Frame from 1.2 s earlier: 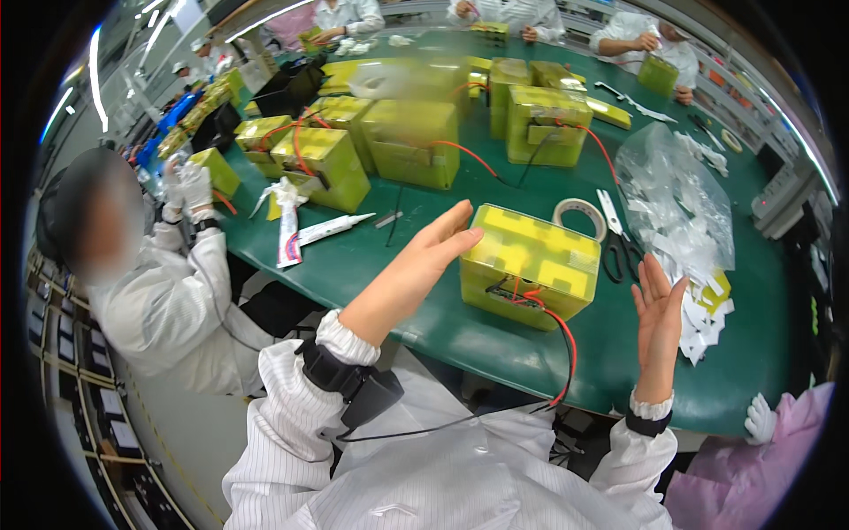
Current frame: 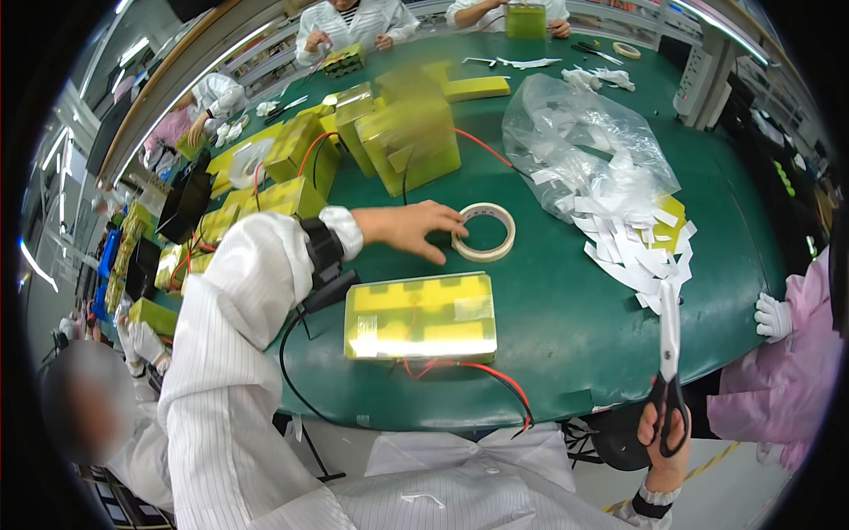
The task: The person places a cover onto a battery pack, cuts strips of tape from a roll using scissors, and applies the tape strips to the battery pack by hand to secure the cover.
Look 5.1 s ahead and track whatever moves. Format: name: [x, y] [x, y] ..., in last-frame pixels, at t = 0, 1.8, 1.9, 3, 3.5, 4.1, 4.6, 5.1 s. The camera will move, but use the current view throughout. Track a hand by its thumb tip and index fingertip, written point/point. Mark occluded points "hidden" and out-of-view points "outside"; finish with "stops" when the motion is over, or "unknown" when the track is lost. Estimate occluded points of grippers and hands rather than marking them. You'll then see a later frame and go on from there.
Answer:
roll of clear tape: [483, 232] [310, 463] [309, 463] [312, 476] [291, 489] [242, 439] [256, 433] [252, 449]
black-handled scissors: [669, 371] [301, 386] [301, 386] [301, 386] [301, 386] hidden hidden [324, 362]
left hand: [436, 264]/[461, 238] [337, 490]/[305, 472] [336, 490]/[305, 472] [341, 498]/[304, 482] [296, 495]/[290, 475] [233, 406]/[241, 411] [244, 402]/[259, 410] [245, 422]/[260, 424]
right hand: [683, 421]/[654, 378] [333, 481]/[317, 466] [330, 480]/[314, 465] [328, 488]/[313, 482] [296, 497]/[270, 494] [229, 381]/[218, 370] [239, 363]/[231, 350] [371, 376]/[350, 355]

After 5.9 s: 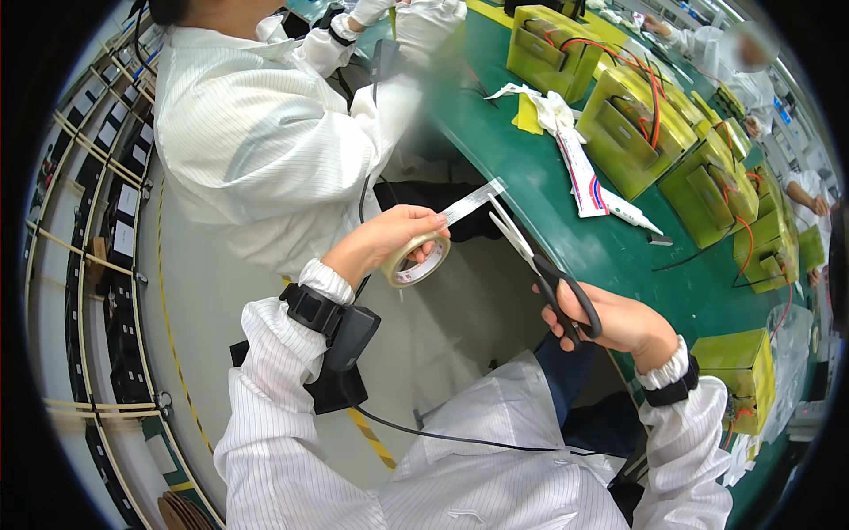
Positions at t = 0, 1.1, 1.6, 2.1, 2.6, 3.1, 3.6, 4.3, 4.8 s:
roll of clear tape: [418, 257] [426, 221] [433, 221] [421, 248] [415, 243] [388, 258] [428, 208] [424, 217] [378, 259]
black-handled scissors: [539, 266] [609, 280] [626, 279] [581, 274] [491, 238] [469, 263] [611, 251] [598, 256] [492, 239]
left hand: [446, 215]/[444, 237] [463, 172]/[453, 204] [486, 174]/[462, 210] [459, 197]/[447, 237] [442, 203]/[441, 223] [422, 223]/[417, 244] [463, 160]/[457, 185] [475, 168]/[446, 211] [402, 212]/[404, 230]
right hand: [554, 284]/[554, 316] [665, 299]/[580, 300] [673, 309]/[600, 298] [609, 297]/[571, 295] [493, 239]/[504, 287] [474, 276]/[491, 302] [668, 266]/[594, 273] [646, 274]/[584, 277] [517, 253]/[511, 293]

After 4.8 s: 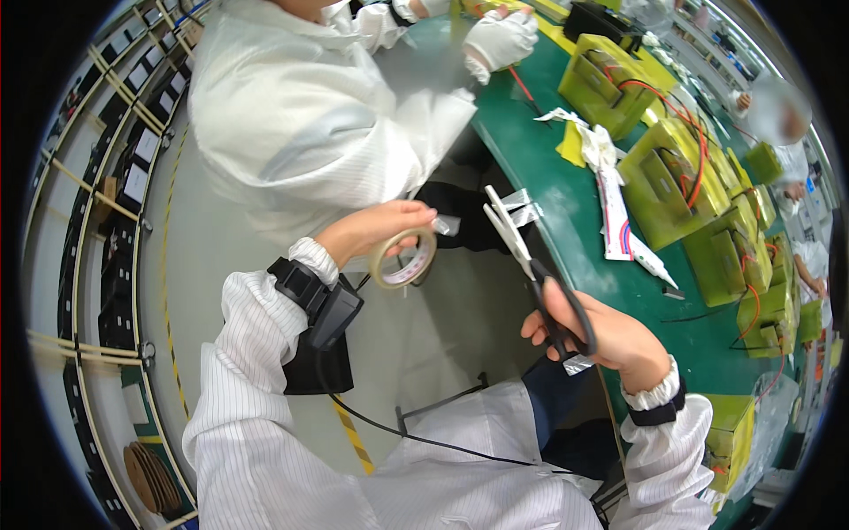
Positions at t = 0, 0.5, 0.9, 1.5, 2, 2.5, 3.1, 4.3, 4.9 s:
roll of clear tape: [403, 257] [475, 223] [476, 226] [439, 224] [440, 229] [440, 228] [401, 248] [484, 279] [467, 273]
black-handled scissors: [531, 266] [617, 229] [543, 153] [564, 177] [557, 250] [516, 230] [504, 274] [622, 344] [556, 306]
left hand: [438, 215]/[434, 233] [497, 180]/[501, 191] [500, 185]/[503, 195] [472, 191]/[468, 203] [480, 198]/[472, 210] [481, 194]/[472, 207] [434, 221]/[428, 233] [519, 241]/[512, 267] [497, 254]/[499, 257]
right hand: [552, 286]/[533, 320] [602, 245]/[601, 251] [521, 177]/[565, 170] [553, 190]/[570, 207] [571, 235]/[550, 273] [511, 233]/[520, 272] [498, 294]/[508, 322] [647, 364]/[602, 361] [559, 318]/[562, 355]

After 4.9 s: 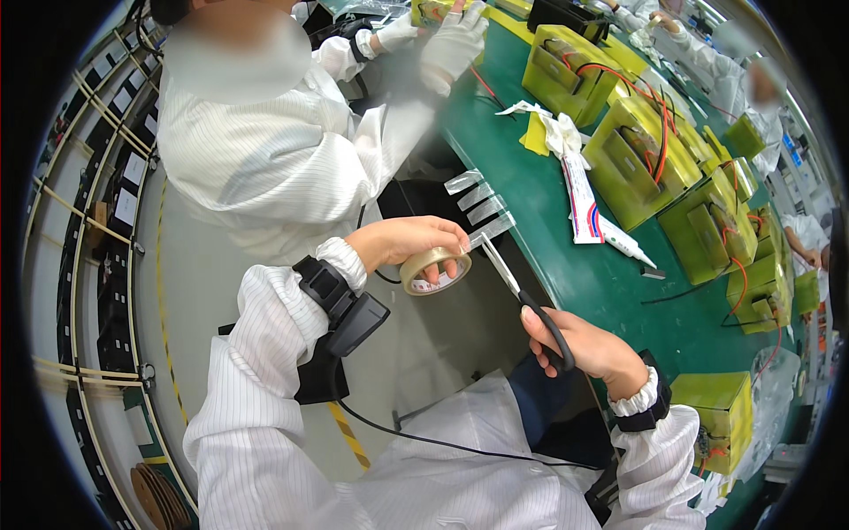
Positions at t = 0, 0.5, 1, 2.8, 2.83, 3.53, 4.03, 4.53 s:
roll of clear tape: [435, 272] [432, 272] [458, 303] [449, 290] [447, 291] [430, 325] [472, 339] [451, 332]
black-handled scissors: [521, 295] [509, 287] [547, 366] [523, 302] [522, 306] [467, 368] [524, 264] [477, 279]
left hand: [462, 250]/[466, 253] [461, 253]/[457, 260] [484, 258]/[478, 274] [480, 261]/[477, 272] [475, 260]/[472, 271] [439, 292]/[438, 294] [489, 340]/[490, 327] [469, 340]/[467, 330]
right hand: [522, 306]/[534, 345] [505, 305]/[528, 332] [570, 438]/[529, 373] [517, 327]/[524, 340] [514, 329]/[523, 334] [480, 429]/[447, 417] [520, 317]/[551, 278] [495, 327]/[509, 284]

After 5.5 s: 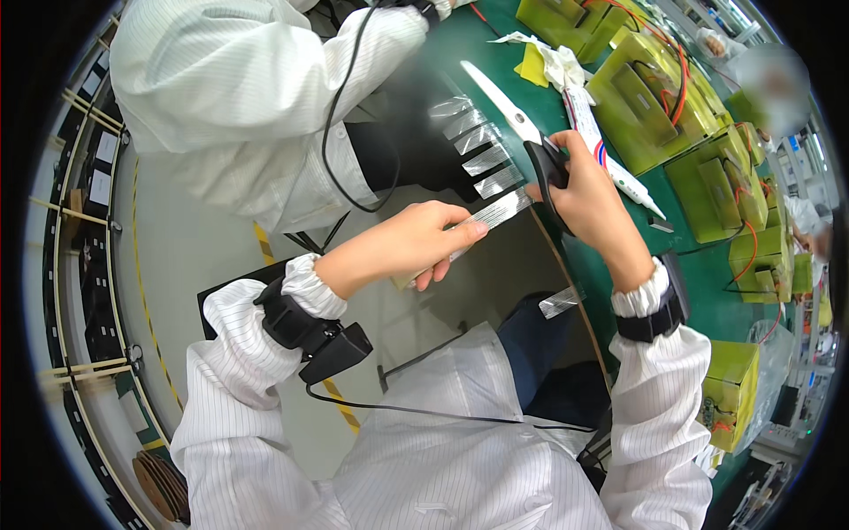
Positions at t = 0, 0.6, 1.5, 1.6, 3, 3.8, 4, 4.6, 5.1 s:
roll of clear tape: [431, 265] [428, 259] [439, 260] [437, 259] [432, 256] [342, 265] [347, 272] [490, 262] [455, 277]
black-handled scissors: [536, 142] [525, 147] [607, 276] [600, 275] [553, 293] [545, 286] [494, 324] [653, 342] [646, 353]
left hand: [485, 225]/[467, 251] [486, 219]/[471, 241] [482, 223]/[472, 239] [481, 224]/[471, 239] [474, 212]/[469, 235] [391, 234]/[382, 252] [373, 222]/[374, 243] [530, 204]/[523, 234] [528, 217]/[477, 263]
right hand: [534, 186]/[553, 147] [533, 178]/[549, 145] [593, 324]/[596, 283] [588, 320]/[593, 283] [575, 318]/[552, 335] [547, 318]/[543, 327] [510, 384]/[496, 338] [710, 396]/[616, 348] [701, 397]/[617, 358]

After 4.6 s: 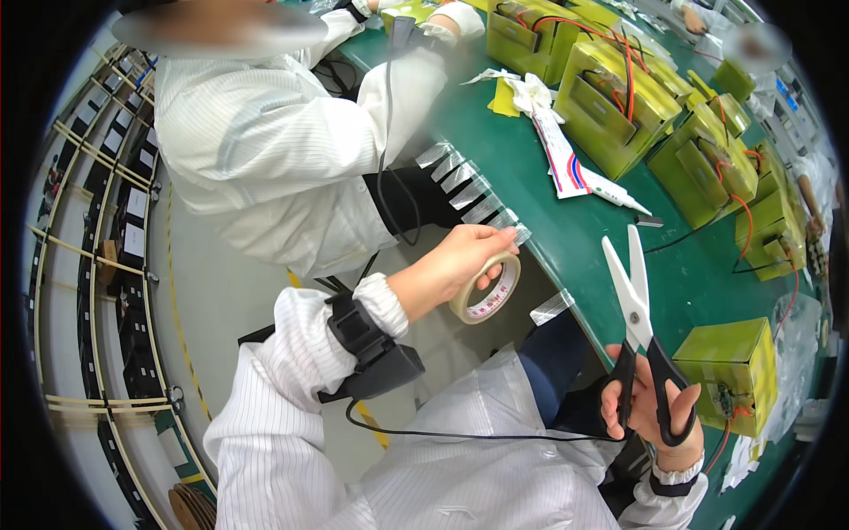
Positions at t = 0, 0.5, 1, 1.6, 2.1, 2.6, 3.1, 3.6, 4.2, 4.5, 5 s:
roll of clear tape: [486, 286] [458, 303] [447, 301] [448, 303] [442, 306] [458, 323] [492, 306] [482, 301] [469, 309] [459, 314] [458, 321]
black-handled scissors: [639, 337] [639, 349] [561, 322] [537, 305] [531, 300] [627, 336] [650, 381] [653, 384] [624, 376] [592, 348] [537, 315]
left hand: [514, 229]/[514, 257] [516, 242]/[477, 289] [477, 270]/[482, 286] [478, 268]/[480, 287] [472, 281]/[471, 298] [498, 302]/[493, 322] [526, 251]/[521, 280] [528, 247]/[513, 283] [504, 268]/[494, 300] [498, 284]/[499, 298] [490, 281]/[493, 298]
right hand: [704, 380]/[609, 349] [699, 384]/[615, 359] [576, 362]/[566, 358] [542, 341]/[548, 336] [530, 340]/[543, 338] [655, 407]/[616, 343] [714, 424]/[617, 395] [712, 428]/[619, 399] [666, 419]/[608, 383] [611, 377]/[584, 369] [541, 346]/[547, 357]

